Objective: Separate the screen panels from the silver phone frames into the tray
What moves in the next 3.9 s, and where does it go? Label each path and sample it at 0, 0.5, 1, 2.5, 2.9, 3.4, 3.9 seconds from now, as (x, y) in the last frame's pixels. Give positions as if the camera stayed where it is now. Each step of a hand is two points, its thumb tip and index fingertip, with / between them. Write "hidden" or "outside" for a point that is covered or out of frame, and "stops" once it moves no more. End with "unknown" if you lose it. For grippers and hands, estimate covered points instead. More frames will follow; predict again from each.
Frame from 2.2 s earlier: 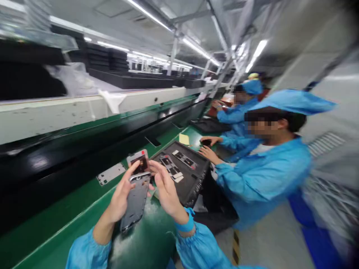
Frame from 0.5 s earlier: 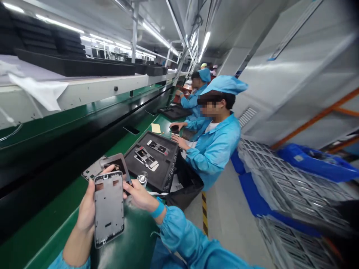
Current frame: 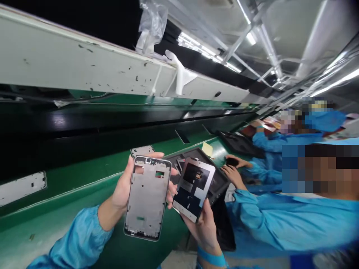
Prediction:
silver phone frame: (148, 198) (142, 205) (151, 189) (144, 176) (143, 182) (161, 215) (165, 210)
black screen panel: (194, 189) (197, 195) (193, 205) (144, 174) (142, 178) (155, 211) (160, 207)
left hand: (133, 152)/(163, 155) (125, 152)/(159, 156) (134, 161)/(150, 143) (144, 162)/(139, 148) (139, 146)/(150, 149) (161, 169)/(172, 174) (178, 180)/(179, 180)
right hand: (203, 198)/(180, 191) (196, 225)/(183, 195) (198, 248)/(191, 203) (137, 207)/(145, 168) (137, 203)/(143, 166) (187, 183)/(157, 184) (184, 178)/(170, 195)

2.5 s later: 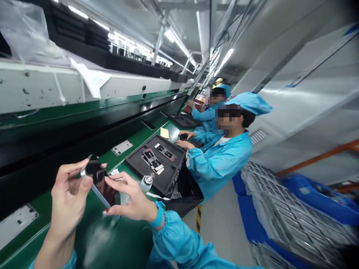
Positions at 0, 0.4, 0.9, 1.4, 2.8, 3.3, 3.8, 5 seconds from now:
silver phone frame: (96, 188) (100, 194) (122, 216) (127, 210) (106, 186) (103, 154) (121, 144) hidden
black screen panel: (103, 185) (103, 190) (121, 215) (127, 208) (102, 185) (103, 153) (121, 144) (129, 138)
silver phone frame: (122, 147) (122, 147) (122, 147) (122, 147) (122, 147) (122, 147) (122, 147) (161, 123)
left hand: (89, 176)/(85, 163) (77, 163)/(101, 158) (106, 176)/(126, 173) (127, 177)/(135, 175) (53, 169)/(87, 156) (76, 142)/(92, 136) (125, 125)/(119, 124) (130, 127)/(118, 120)
right hand: (102, 222)/(101, 179) (101, 218)/(98, 177) (134, 176)/(116, 189) (133, 172)/(132, 191) (116, 224)/(123, 235) (176, 165)/(164, 176) (156, 167)/(157, 162) (154, 167)/(161, 162)

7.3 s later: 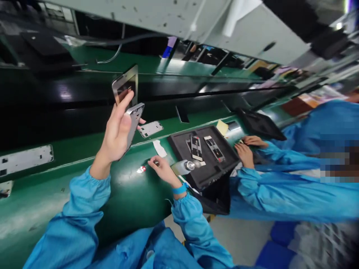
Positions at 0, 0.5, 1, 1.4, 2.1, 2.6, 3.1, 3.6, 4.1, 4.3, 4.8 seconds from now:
silver phone frame: (134, 124) (141, 125) (147, 166) (152, 168) (135, 135) (151, 144) (146, 147) (146, 148) (159, 164) (162, 170) (165, 172)
black screen panel: (126, 87) (136, 93) (170, 126) (183, 135) (167, 158) (160, 142) (153, 149) (150, 146) (161, 164) (164, 170) (166, 172)
left hand: (129, 117)/(135, 93) (134, 115)/(145, 100) (139, 120)/(174, 123) (140, 119)/(173, 124) (112, 104)/(127, 98) (148, 125)/(149, 114) (151, 128)/(149, 117) (153, 130)/(152, 117) (162, 123)/(178, 137) (173, 136)/(187, 147) (184, 141)/(184, 150)
right hand: (149, 158)/(152, 164) (141, 168)/(144, 170) (179, 151)/(160, 151) (194, 156)/(167, 155) (164, 178)/(164, 152) (157, 173)/(161, 139) (151, 175)/(154, 140) (142, 171)/(147, 141) (189, 138)/(162, 145) (195, 145)/(166, 155) (193, 146)/(164, 149)

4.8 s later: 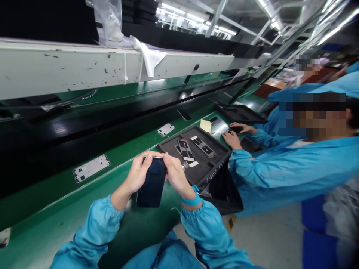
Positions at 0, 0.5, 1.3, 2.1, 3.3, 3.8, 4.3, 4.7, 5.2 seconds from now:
silver phone frame: (151, 182) (136, 166) (136, 159) (150, 132) hidden hidden hidden hidden hidden
black screen panel: (151, 182) (136, 164) (142, 159) (154, 131) (168, 125) stops
silver phone frame: (165, 129) (165, 129) (165, 129) (165, 129) (152, 127) (132, 187) (138, 157) (132, 150) (123, 166)
black screen panel: (186, 150) (186, 150) (186, 150) (186, 145) (197, 144) (162, 157) (144, 140) (134, 132) (120, 130)
left hand: (153, 152)/(161, 159) (115, 136)/(128, 136) (101, 143)/(122, 136) (153, 118)/(148, 116) (153, 113)/(149, 115) (130, 151)/(150, 146) (148, 168)/(149, 144) (137, 160)/(137, 138) (106, 145)/(124, 134)
right hand: (165, 154)/(148, 162) (149, 182)/(157, 201) (140, 187)/(141, 194) (181, 152)/(190, 146) (202, 138)/(200, 146) (174, 152)/(168, 158) (158, 138)/(150, 131) (158, 153)/(156, 158) (135, 181)/(140, 184)

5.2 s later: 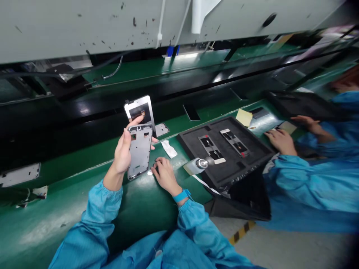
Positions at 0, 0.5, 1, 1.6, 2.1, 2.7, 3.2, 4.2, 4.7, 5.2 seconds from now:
silver phone frame: (139, 152) (150, 174) (143, 180) (142, 183) (141, 156) (139, 153) (141, 154) (144, 163) (157, 177) (148, 161)
black screen panel: (140, 113) (171, 132) (198, 151) (196, 158) (173, 164) (164, 166) (156, 159) (151, 164) (173, 184) (160, 164)
left hand: (125, 128)/(144, 118) (135, 140)/(162, 128) (111, 137)/(147, 140) (110, 138)/(144, 135) (118, 134)/(126, 119) (118, 137)/(124, 126) (127, 140)/(128, 128) (126, 130)/(151, 128) (156, 144)/(173, 147) (131, 126)/(148, 130)
right hand: (150, 168)/(154, 171) (175, 153)/(162, 156) (210, 162)/(176, 151) (196, 183)/(179, 160) (177, 189)/(175, 160) (172, 190)/(165, 165) (164, 187)/(159, 158) (152, 167)/(155, 136) (181, 153)/(157, 161) (170, 162)/(158, 172)

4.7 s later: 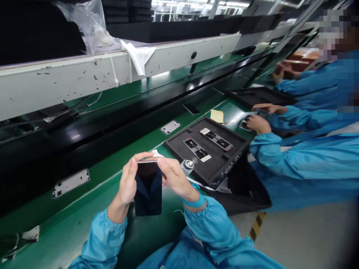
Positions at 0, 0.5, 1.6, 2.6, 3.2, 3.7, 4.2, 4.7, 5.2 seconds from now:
silver phone frame: (148, 188) (139, 174) (127, 166) hidden hidden hidden hidden hidden hidden
black screen panel: (148, 188) (140, 173) (131, 165) hidden (169, 122) stops
silver phone frame: (170, 127) (170, 127) (170, 127) (170, 127) (229, 96) (279, 67) (150, 164) (127, 218) (127, 209)
black screen panel: (197, 149) (197, 149) (197, 149) (194, 147) (194, 145) (194, 146) (182, 155) (155, 173) (137, 161)
left hand: (135, 156)/(152, 156) (114, 145)/(131, 146) (86, 154)/(107, 144) unknown
right hand: (156, 160)/(143, 171) (153, 170)/(147, 183) (135, 190)/(143, 205) (193, 150)/(199, 144) stops

